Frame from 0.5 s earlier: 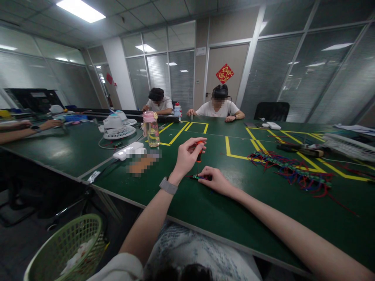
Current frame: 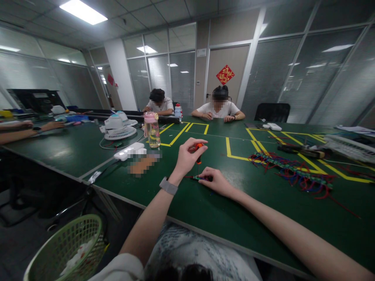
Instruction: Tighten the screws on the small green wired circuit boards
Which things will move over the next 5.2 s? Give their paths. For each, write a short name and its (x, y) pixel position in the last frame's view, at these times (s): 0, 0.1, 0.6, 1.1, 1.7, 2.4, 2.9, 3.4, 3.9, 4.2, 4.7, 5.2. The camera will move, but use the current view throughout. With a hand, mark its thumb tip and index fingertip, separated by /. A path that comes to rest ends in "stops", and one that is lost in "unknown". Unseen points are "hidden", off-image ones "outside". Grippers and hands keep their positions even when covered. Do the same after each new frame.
left hand: (207, 147)/(208, 142) (205, 146)/(208, 144) (204, 144)/(208, 142) (202, 143)/(206, 142) (201, 142)/(207, 138) (207, 147)/(208, 143) (202, 144)/(208, 138) (203, 144)/(207, 142) (206, 146)/(209, 142) (207, 147)/(208, 143) (205, 144)/(208, 144) (199, 141)/(206, 140)

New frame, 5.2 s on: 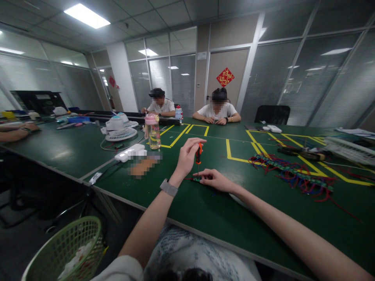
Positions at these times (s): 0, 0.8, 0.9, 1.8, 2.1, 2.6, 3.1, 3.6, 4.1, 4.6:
left hand: (199, 143)/(206, 142) (206, 148)/(207, 144) (207, 149)/(206, 146) (200, 143)/(205, 140) (201, 144)/(205, 143) (200, 144)/(206, 142) (199, 143)/(206, 140) (208, 149)/(209, 144) (205, 150)/(203, 148) (203, 155)/(210, 146)
right hand: (200, 182)/(193, 176) (199, 182)/(194, 178) (200, 182)/(194, 178) (200, 182)/(194, 178) (199, 182)/(194, 178) (199, 182)/(194, 178) (199, 182)/(193, 178) (197, 163)/(198, 162) (197, 168)/(197, 163) (204, 183)/(201, 175)

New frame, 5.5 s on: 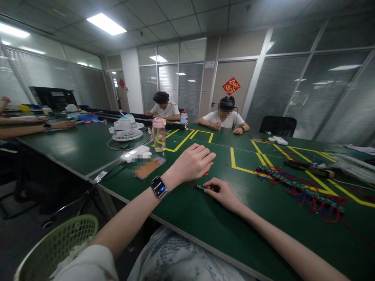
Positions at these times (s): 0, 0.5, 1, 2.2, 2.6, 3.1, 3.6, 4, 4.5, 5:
orange and black screwdriver: (207, 170) (206, 169) (207, 164) (201, 163) stops
left hand: (213, 163)/(214, 157) (211, 161)/(215, 154) (209, 151)/(215, 151) (204, 155)/(205, 148) (200, 152)/(206, 146) (200, 152)/(205, 146) (203, 153)/(205, 147) (203, 153)/(204, 147) (202, 153)/(205, 148) (199, 151)/(204, 145)

